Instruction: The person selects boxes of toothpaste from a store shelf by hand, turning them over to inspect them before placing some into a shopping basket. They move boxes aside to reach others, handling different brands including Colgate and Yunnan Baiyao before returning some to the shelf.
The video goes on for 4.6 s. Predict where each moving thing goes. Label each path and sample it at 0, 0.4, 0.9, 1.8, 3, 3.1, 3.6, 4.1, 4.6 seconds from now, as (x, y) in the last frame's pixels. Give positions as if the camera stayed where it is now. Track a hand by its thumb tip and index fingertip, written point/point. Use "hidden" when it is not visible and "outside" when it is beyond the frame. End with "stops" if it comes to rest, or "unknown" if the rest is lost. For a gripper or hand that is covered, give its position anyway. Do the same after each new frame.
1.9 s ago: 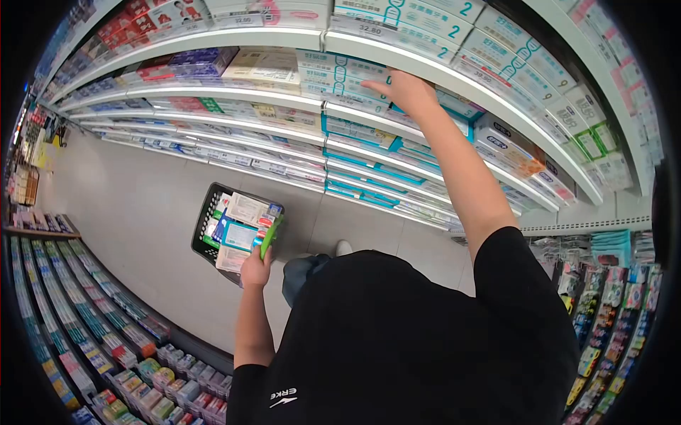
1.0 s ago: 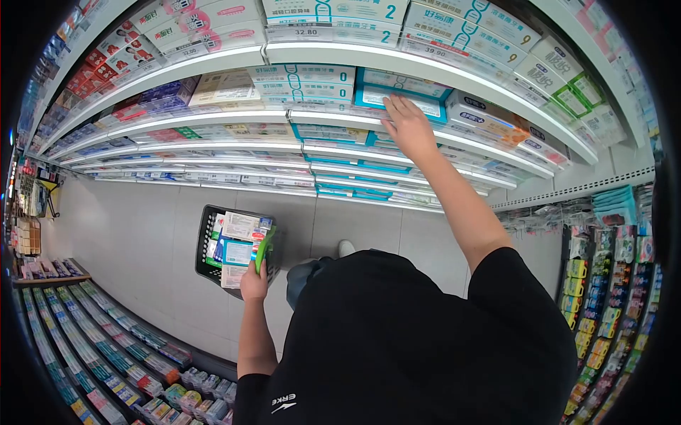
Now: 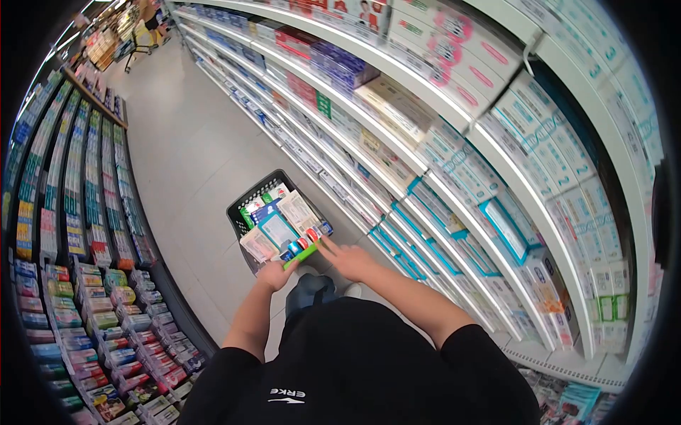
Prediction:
black wheeled shopping basket with green handle: (279, 223) (254, 213) (236, 183) (209, 136) stops
purple toothpaste box: hidden hidden hidden (203, 179) (209, 184) (203, 181) (189, 115) (212, 95) (228, 85)
left hand: (296, 263)/(284, 269) (289, 255)/(279, 266) (269, 225)/(261, 237) (232, 169)/(226, 186) (207, 190)/(204, 184) (203, 185)/(200, 181) (166, 122)/(171, 112) (193, 124)/(200, 102) (206, 113)/(209, 107)
right hand: (339, 265)/(321, 244) (312, 245)/(305, 231) (289, 215)/(287, 204) (278, 166)/(274, 154) (301, 238)/(307, 241) (299, 237)/(305, 241) (277, 154)/(284, 161) (240, 86)/(255, 87) (233, 87)/(241, 92)

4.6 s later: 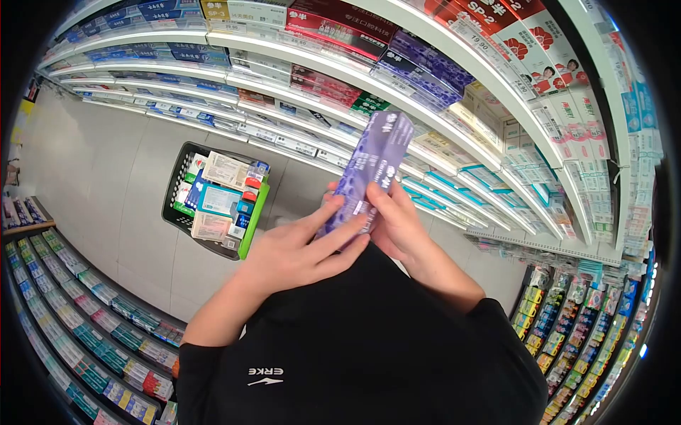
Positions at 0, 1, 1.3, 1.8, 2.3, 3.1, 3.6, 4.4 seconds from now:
purple toothpaste box: (365, 178) (405, 72) (413, 58) (415, 54) (424, 56) (424, 53) (443, 68) (443, 68)
left hand: (327, 236)/(361, 238) (269, 213)/(255, 189) (267, 213)/(255, 190) (266, 213)/(253, 191) (265, 213)/(254, 191) (267, 213)/(256, 192) (231, 238)/(222, 238) (220, 246)/(218, 245)
right hand: (375, 178)/(353, 166) (431, 95)/(434, 70) (436, 79)/(440, 57) (438, 70)/(440, 60) (426, 70)/(447, 49) (422, 70)/(442, 44) (419, 126)/(416, 101) (396, 236)/(395, 227)

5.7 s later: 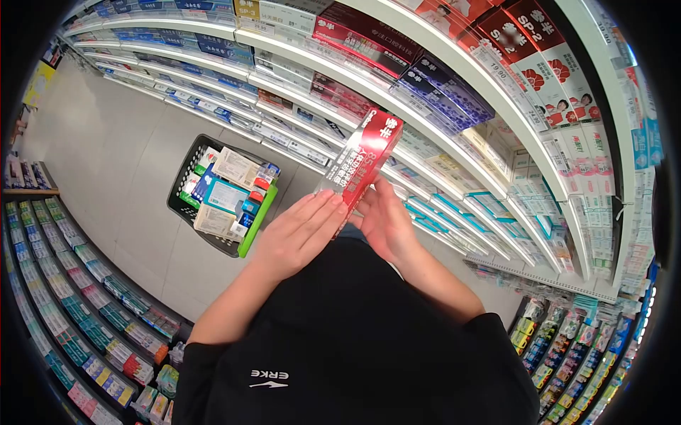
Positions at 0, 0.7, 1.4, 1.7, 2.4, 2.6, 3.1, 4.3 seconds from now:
red and silver toothpaste box: (359, 165) (340, 46) (334, 17) (337, 16) (354, 21) (357, 23) (372, 32) (372, 32)
left hand: (328, 226)/(342, 205) (274, 223)/(258, 202) (272, 224)/(260, 203) (272, 225)/(260, 203) (272, 225)/(259, 203) (272, 225)/(260, 203) (272, 225)/(259, 201) (246, 218)/(237, 219)
right hand: (387, 180)/(359, 173) (356, 76)/(373, 42) (360, 30)/(361, 8) (352, 37)/(366, 9) (362, 42)/(383, 16) (368, 41)/(389, 17) (409, 75)/(432, 54) (412, 232)/(413, 214)

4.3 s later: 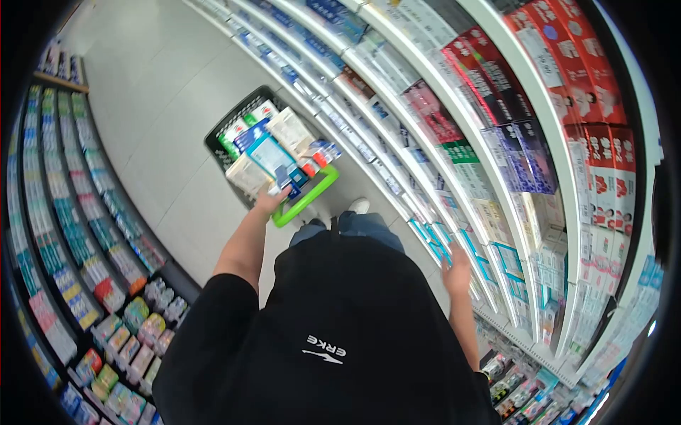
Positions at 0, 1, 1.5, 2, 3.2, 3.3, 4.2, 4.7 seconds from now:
black wheeled shopping basket with green handle: (269, 155) (269, 155) (269, 155) (277, 151) (228, 108) (221, 99) (208, 66) (241, 51)
white and gold toothpaste box: (273, 190) (363, 202) (456, 230) (470, 239) (389, 249) (380, 277) (386, 82) outside
left hand: (289, 187)/(277, 183) (326, 240)/(338, 210) (424, 274)/(459, 242) (309, 206)/(288, 194) (248, 134)/(239, 136) (239, 126)/(230, 130) (210, 100)/(203, 103) (233, 47)/(231, 22)
right hand: (443, 259)/(451, 245) (449, 206)/(446, 179) (473, 242)/(457, 220) (476, 247)/(471, 228) (383, 264)/(399, 255) (373, 291)/(389, 282) (383, 92)/(402, 76) outside

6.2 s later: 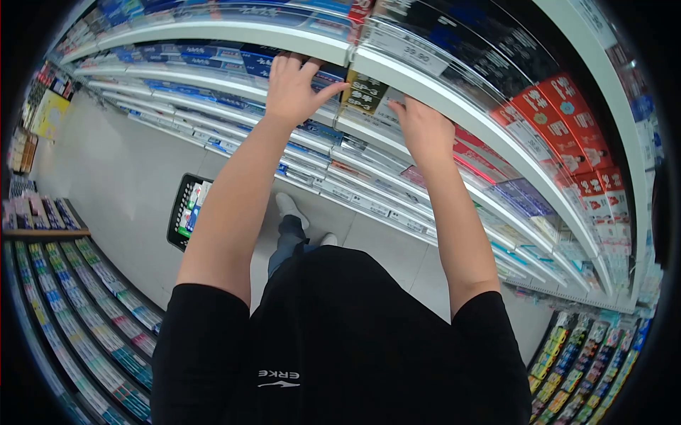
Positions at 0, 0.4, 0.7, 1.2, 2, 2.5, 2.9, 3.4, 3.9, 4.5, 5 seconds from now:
black wheeled shopping basket with green handle: (189, 210) (189, 210) (189, 210) (189, 210) (189, 210) (189, 210) (189, 210) (189, 210) (207, 219) (176, 223) (144, 212)
red and silver toothpaste box: (479, 153) (479, 153) (479, 153) (463, 143) (493, 165) (461, 144) (463, 146) (477, 153) stops
white and gold toothpaste box: (385, 101) (385, 101) (396, 110) stops
left hand: (343, 85)/(324, 59) (341, 85)/(325, 57) (341, 84)/(323, 47) (368, 92)/(345, 66) (363, 92)/(345, 70) (362, 94)/(343, 71) (363, 95)/(344, 69) (258, 187)/(242, 164) (229, 239)/(221, 248) (219, 231)/(213, 246) (170, 217)/(181, 228)
right hand: (389, 105)/(405, 92) (399, 122)/(413, 100) (469, 147)/(482, 140) (463, 145)/(476, 139) (443, 132)/(455, 123) (459, 138)/(476, 133) (463, 145)/(481, 138) (518, 193)/(534, 187) (410, 256)/(410, 253) (397, 266)/(400, 265) (351, 243)/(355, 241)

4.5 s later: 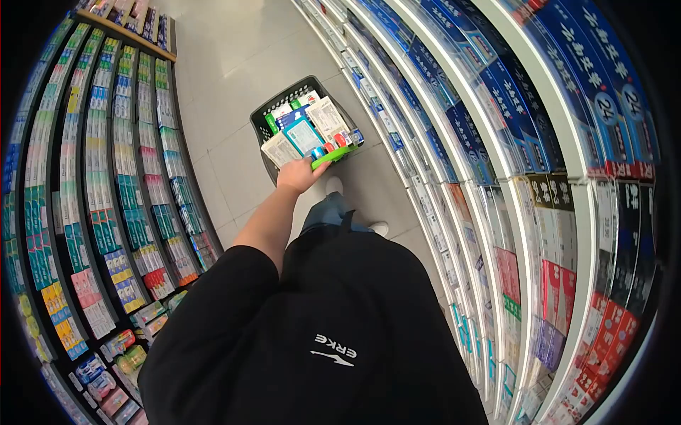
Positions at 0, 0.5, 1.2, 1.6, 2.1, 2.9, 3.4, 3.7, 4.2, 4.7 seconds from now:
black wheeled shopping basket with green handle: (302, 131) (272, 93) (274, 67) stops
blue Yunnan toothpaste box: hidden (283, 116) (283, 111) (249, 86) (332, 69) (368, 50) (378, 52) (363, 55) (374, 44) (456, 75)
left hand: (328, 165)/(307, 170) (287, 113)/(287, 129) (289, 110)/(284, 116) (242, 88)/(244, 86) (280, 31)/(325, 63) (314, 92)/(352, 43) (350, 45)/(373, 42) (345, 34)/(373, 42) (359, 46)/(381, 36) (432, 24)/(451, 1)
right hand: (425, 302)/(426, 303) (416, 261)/(419, 261) (376, 245)/(380, 249) (373, 236)/(379, 236) (433, 67)/(394, 55) (382, 71)/(372, 72) (397, 73)/(364, 50) (421, 83)/(351, 63) (366, 87)/(397, 50) (458, 129)/(481, 91)

